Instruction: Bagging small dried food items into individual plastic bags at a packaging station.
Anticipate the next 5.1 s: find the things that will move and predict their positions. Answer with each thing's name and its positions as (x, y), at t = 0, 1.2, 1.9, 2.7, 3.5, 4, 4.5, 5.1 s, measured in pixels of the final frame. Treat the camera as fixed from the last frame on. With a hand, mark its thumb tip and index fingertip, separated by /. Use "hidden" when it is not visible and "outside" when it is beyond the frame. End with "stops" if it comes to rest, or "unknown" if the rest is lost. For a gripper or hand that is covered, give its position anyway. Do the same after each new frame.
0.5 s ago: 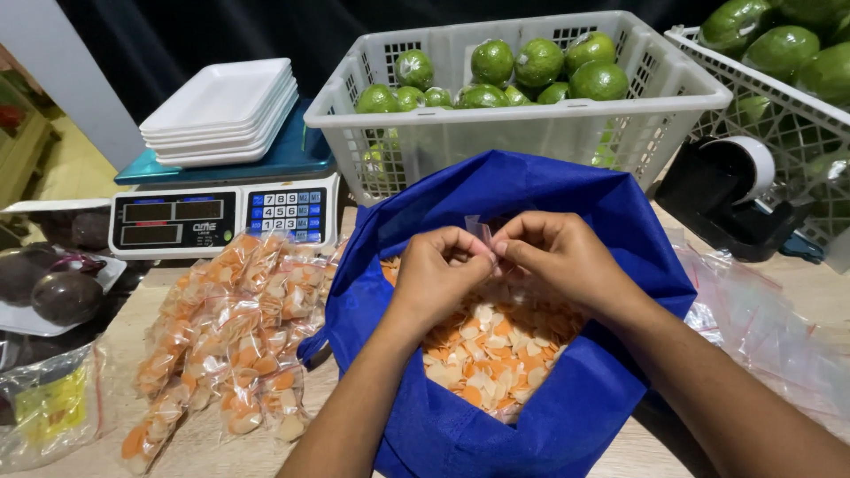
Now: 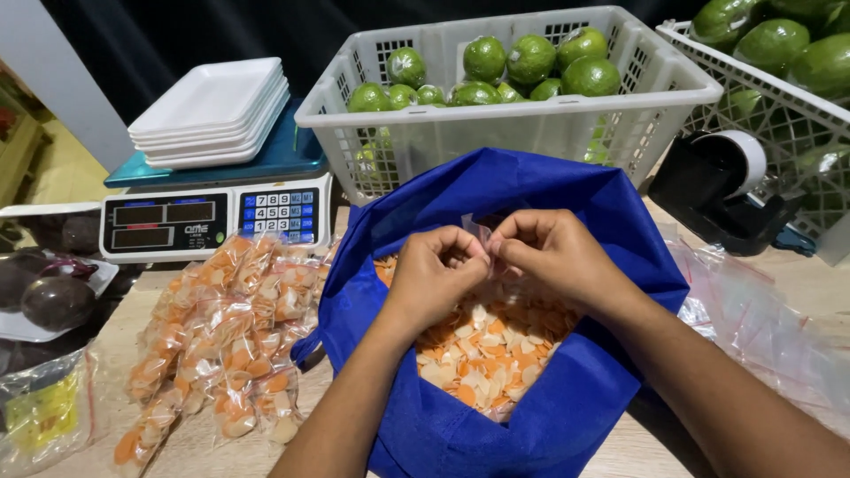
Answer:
small clear plastic bag: (479, 243) (445, 229) (467, 250) (471, 262) (468, 267) (465, 266) (466, 266) (463, 258)
handful of orange and white dried chips: hidden hidden (496, 258) (493, 242) (491, 250) (478, 258) hidden hidden
left hand: (486, 264)/(483, 259) (471, 245)/(454, 204) (483, 270)/(476, 224) (500, 284)/(488, 243) (496, 284)/(491, 238) (492, 283)/(490, 233) (494, 284)/(492, 234) (484, 270)/(478, 230)
right hand: (491, 248)/(484, 254) (476, 344)/(470, 324) (496, 268)/(485, 255) (488, 250)/(473, 231) (495, 260)/(484, 242) (491, 260)/(481, 251) (501, 258)/(481, 257) (495, 248)/(484, 235)

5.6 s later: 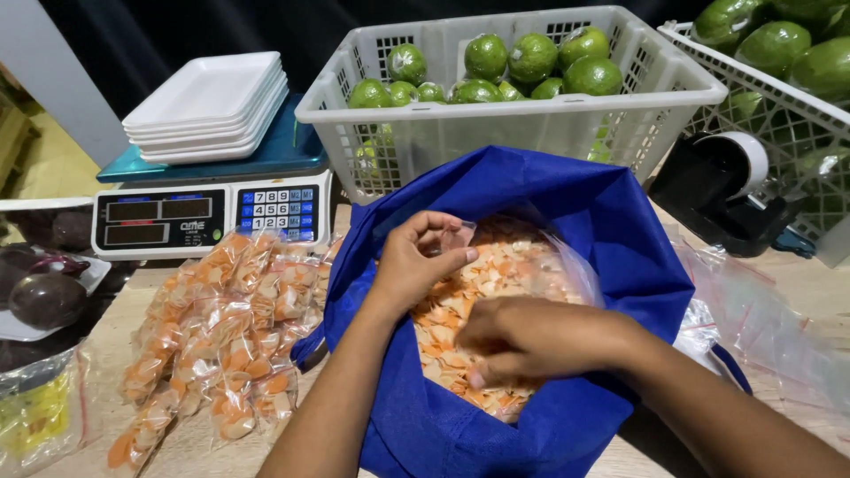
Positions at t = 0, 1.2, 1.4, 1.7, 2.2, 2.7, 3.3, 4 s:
small clear plastic bag: (453, 240) (483, 272) (483, 273) (484, 272) (480, 265) (464, 245) (469, 260) (477, 266)
left hand: (475, 253)/(460, 227) (508, 301)/(501, 263) (510, 303)/(503, 264) (510, 303)/(505, 261) (501, 286)/(497, 249) (486, 257)/(476, 229) (493, 278)/(490, 238) (501, 290)/(500, 249)
right hand: (475, 387)/(467, 361) (516, 271)/(499, 265) (517, 283)/(508, 274) (507, 271)/(502, 249) (512, 245)/(504, 240) (475, 384)/(469, 357) (499, 284)/(486, 276) (512, 268)/(498, 266)

